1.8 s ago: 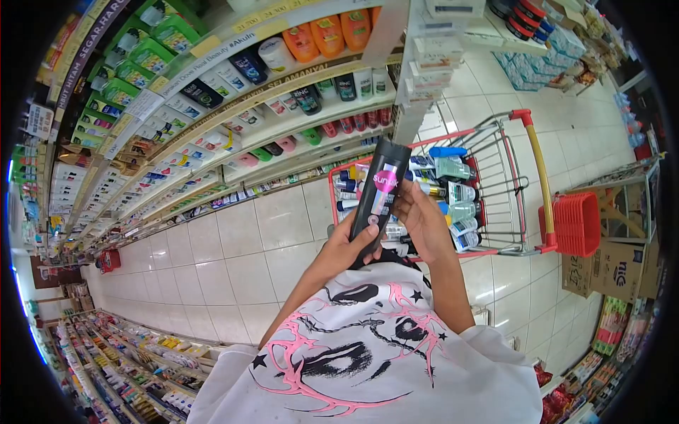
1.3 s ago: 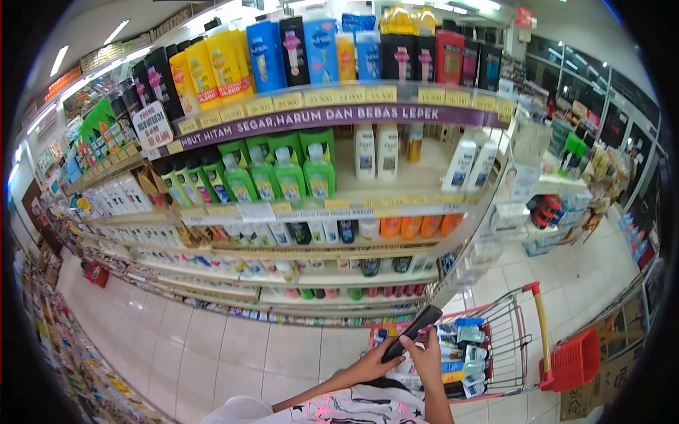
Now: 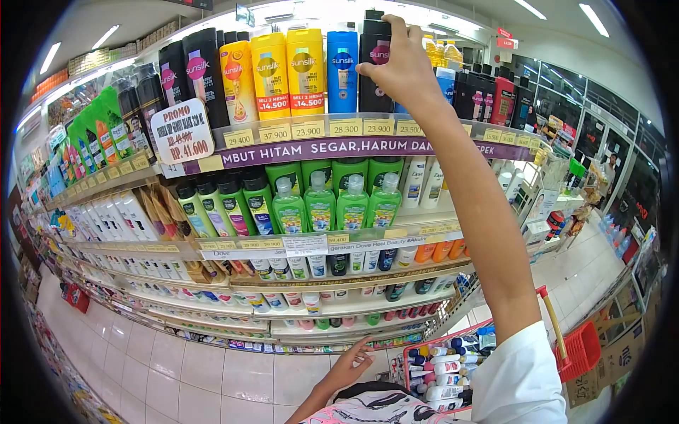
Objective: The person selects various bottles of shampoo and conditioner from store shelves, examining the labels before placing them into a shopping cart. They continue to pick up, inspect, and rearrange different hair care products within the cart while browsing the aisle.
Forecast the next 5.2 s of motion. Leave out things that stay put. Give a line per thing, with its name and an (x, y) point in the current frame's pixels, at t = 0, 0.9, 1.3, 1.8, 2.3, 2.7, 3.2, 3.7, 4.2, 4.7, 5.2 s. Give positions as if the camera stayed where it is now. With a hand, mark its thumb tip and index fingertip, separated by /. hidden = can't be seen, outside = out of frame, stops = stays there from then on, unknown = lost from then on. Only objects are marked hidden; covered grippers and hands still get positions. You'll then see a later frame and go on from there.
blue Sunsilk shampoo bottle: (486, 330) (486, 330) (486, 330) (486, 330) (486, 330) (486, 330) (489, 328) (495, 332) (503, 354) (494, 345) (489, 290)
left hand: (373, 360)/(370, 337) (366, 364)/(364, 343) (363, 365)/(361, 346) (360, 366)/(358, 346) (360, 369)/(362, 352) (388, 357)/(394, 343) (446, 369)/(448, 357) (440, 390)/(435, 380) (490, 354)/(483, 344) (490, 356)/(485, 350) (432, 340)/(429, 318)
right hand: (364, 64)/(389, 19) (376, 74)/(373, 28) (379, 71)/(370, 32) (377, 66)/(370, 33) (531, 251)/(534, 235) (457, 423)/(460, 420) (479, 329)/(498, 324) (494, 331)/(498, 330) (529, 353)/(528, 344) (526, 333)/(528, 316) (503, 302)/(517, 262)

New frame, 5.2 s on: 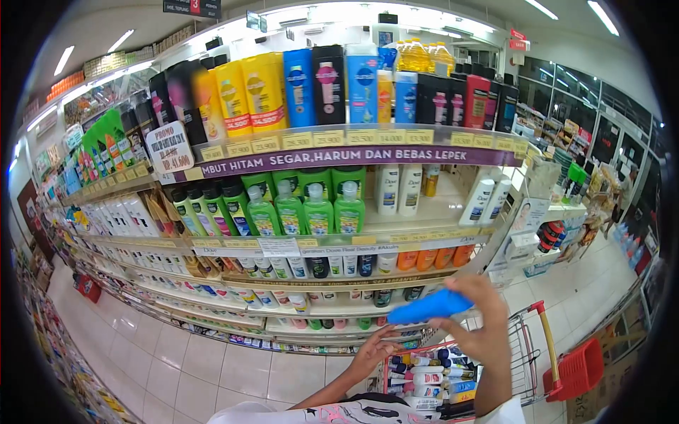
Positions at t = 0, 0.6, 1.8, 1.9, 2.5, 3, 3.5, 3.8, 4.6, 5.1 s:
blue Sunsilk shampoo bottle: (432, 307) (271, 77) (296, 88) stops
left hand: (391, 349)/(392, 327) (325, 339)/(328, 328) (302, 340)/(305, 329) (303, 340)/(306, 330) (303, 340)/(306, 331) (303, 341)/(305, 332) (305, 340)/(307, 331) (303, 342)/(306, 333) (306, 343)/(309, 334) (320, 330)/(327, 323)
right hand: (434, 323)/(450, 281) (269, 56)/(285, 19) (288, 63)/(286, 46) (288, 63)/(284, 46) (318, 51)/(321, 26) (321, 60)/(321, 48) (319, 60)/(322, 50) (307, 62)/(313, 40) (294, 67)/(303, 47) (461, 213)/(376, 161)

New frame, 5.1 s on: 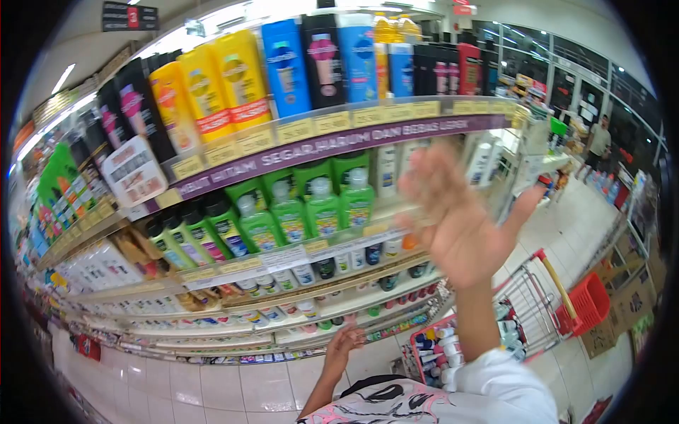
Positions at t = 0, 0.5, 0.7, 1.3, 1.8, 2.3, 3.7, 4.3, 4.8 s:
small light blue conditioner bottle: hidden (491, 344) (491, 344) (491, 344) (491, 344) (490, 345) (416, 53) (414, 69) (413, 70)
left hand: (353, 334)/(355, 325) (470, 319)/(470, 287) (421, 315)/(422, 310) (464, 337)/(460, 333) (372, 419)/(364, 421) (377, 396)/(371, 397) (336, 377)/(334, 378) stops
right hand: (532, 184)/(432, 139) (526, 274)/(477, 255) (498, 321)/(468, 316) (469, 331)/(451, 338) (487, 365)/(484, 344) (488, 355)/(484, 345) (417, 34)/(410, 16) (407, 58)/(403, 44) (410, 61)/(405, 38)

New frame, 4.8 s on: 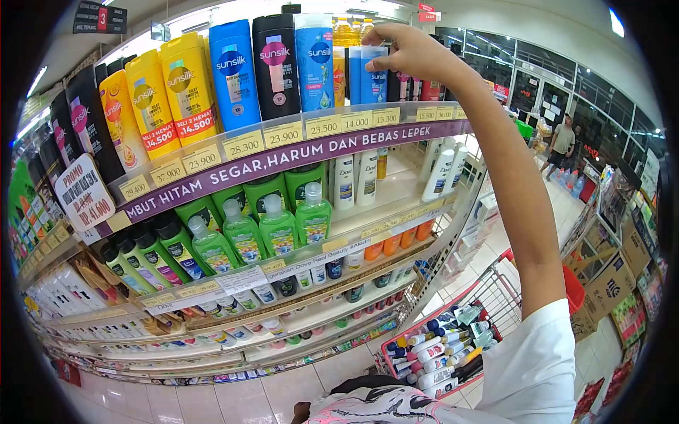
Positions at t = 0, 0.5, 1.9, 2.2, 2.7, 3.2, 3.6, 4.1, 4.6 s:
small yellow conditioner bottle: (468, 357) (468, 357) (468, 357) (470, 355) (479, 329) (482, 326) (478, 286) (386, 45) (352, 73)
left hand: (313, 393)/(312, 394) (312, 386)/(311, 387) (368, 354)/(364, 358) (435, 353)/(435, 351) (475, 337)/(469, 333) (491, 341)/(485, 335) (445, 341)/(441, 329) (382, 352)/(384, 340) (350, 357)/(351, 348)
right hand: (370, 65)/(367, 40) (368, 64)/(369, 43) (477, 380)/(480, 373) (469, 363)/(468, 352) (503, 309)/(497, 316) (506, 301)/(500, 307) (495, 289)/(498, 262) (402, 32)/(401, 10) (347, 58)/(348, 34)

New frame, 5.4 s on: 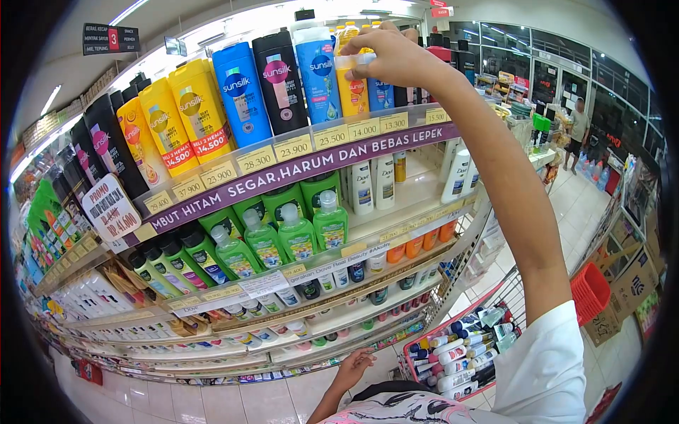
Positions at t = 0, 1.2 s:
left hand: (369, 358)/(372, 349) (470, 343)/(467, 346)
right hand: (350, 78)/(350, 56) (489, 384)/(487, 389)

